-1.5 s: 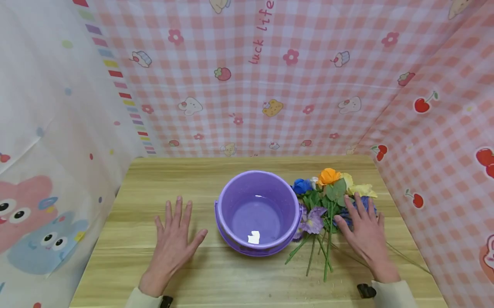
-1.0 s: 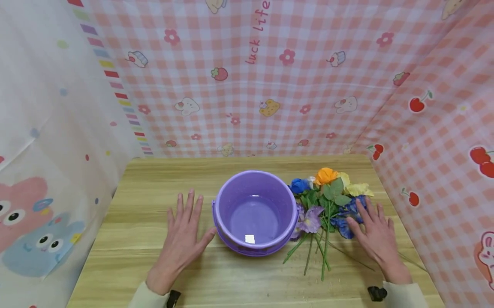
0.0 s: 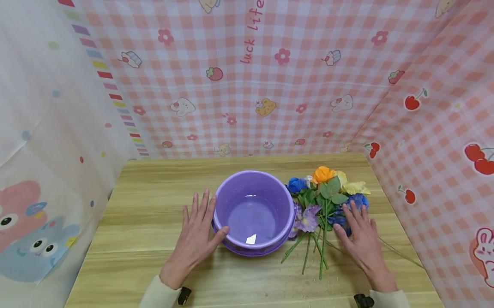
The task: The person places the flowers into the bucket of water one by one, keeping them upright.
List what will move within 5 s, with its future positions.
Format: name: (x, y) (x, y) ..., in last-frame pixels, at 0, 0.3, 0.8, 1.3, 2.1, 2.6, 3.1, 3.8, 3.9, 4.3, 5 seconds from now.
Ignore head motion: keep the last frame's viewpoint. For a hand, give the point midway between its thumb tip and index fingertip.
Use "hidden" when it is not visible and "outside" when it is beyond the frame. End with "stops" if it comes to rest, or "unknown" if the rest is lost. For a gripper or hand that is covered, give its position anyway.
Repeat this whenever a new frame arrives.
orange rose with leafy stem: (330, 189) (330, 189) (330, 189) (330, 189) (330, 189) (330, 190) (332, 185) (340, 170) (342, 166) (341, 153) (314, 137)
right hand: (334, 212) (329, 214) (325, 217) (325, 219) (321, 226) (320, 226) (324, 222) (332, 208) (332, 205) (330, 196) (306, 184)

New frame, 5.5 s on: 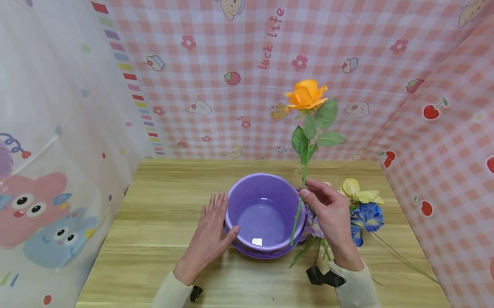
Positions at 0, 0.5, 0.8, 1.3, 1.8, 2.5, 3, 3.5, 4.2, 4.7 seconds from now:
orange rose with leafy stem: (306, 139) (288, 134) (276, 141) (260, 158) (258, 161) (252, 166) (249, 173) (245, 175) stops
right hand: (299, 185) (283, 180) (274, 184) (266, 196) (263, 203) (262, 204) (261, 207) (263, 203) (311, 198) (350, 199)

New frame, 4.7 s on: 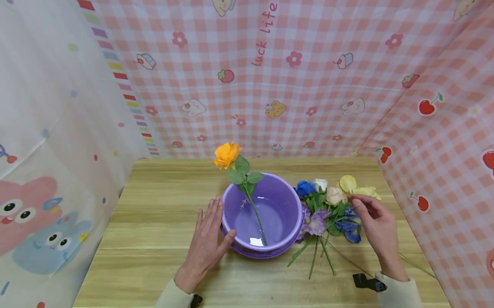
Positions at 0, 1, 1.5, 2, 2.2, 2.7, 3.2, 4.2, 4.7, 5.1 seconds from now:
blue iris with thin stem: (351, 222) (351, 222) (351, 222) (351, 222) (351, 222) (363, 215) (362, 211) (344, 181) (338, 166) (342, 153)
right hand: (347, 197) (380, 208) (378, 220) (376, 229) (376, 231) (377, 238) (377, 235) (363, 209) (353, 198) (346, 191)

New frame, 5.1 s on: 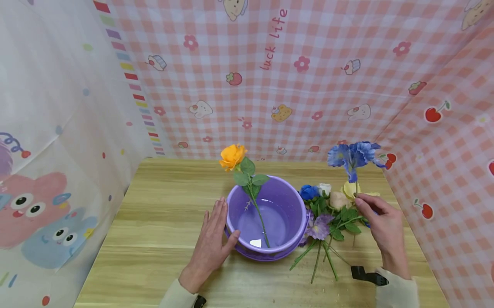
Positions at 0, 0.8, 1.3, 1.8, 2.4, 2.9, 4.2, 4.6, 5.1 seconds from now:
blue iris with thin stem: (354, 159) (339, 136) (324, 126) (305, 126) (280, 140) (269, 150) (261, 160) stops
right hand: (350, 196) (332, 180) (316, 171) (295, 170) (279, 176) (271, 185) (264, 197) (278, 196) (308, 195)

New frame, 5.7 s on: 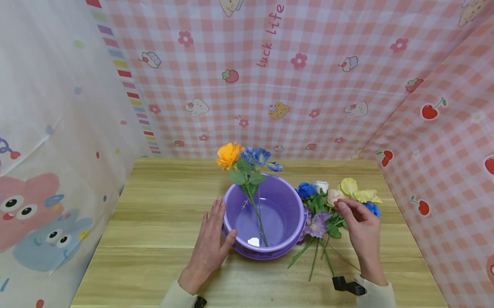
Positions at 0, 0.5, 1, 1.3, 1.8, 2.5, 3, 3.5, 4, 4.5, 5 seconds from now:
purple iris with thin stem: (316, 224) (316, 224) (316, 224) (316, 224) (316, 224) (318, 225) (320, 214) (320, 199) (320, 187) (320, 171) (311, 151)
right hand: (334, 200) (338, 213) (331, 228) (328, 236) (326, 242) (326, 244) (331, 235) (331, 221) (328, 210) (323, 197) (316, 184)

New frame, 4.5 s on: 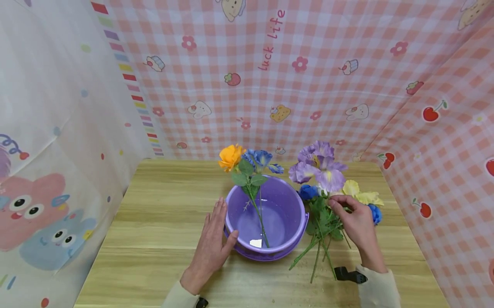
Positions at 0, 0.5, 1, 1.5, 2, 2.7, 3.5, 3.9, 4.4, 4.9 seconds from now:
purple iris with thin stem: (318, 169) (311, 150) (292, 141) (268, 141) (246, 150) (246, 158) (232, 171) (224, 176) (225, 179) (221, 191)
right hand: (325, 198) (317, 186) (300, 179) (280, 180) (262, 184) (258, 191) (249, 198) (244, 202) (244, 205) (253, 201)

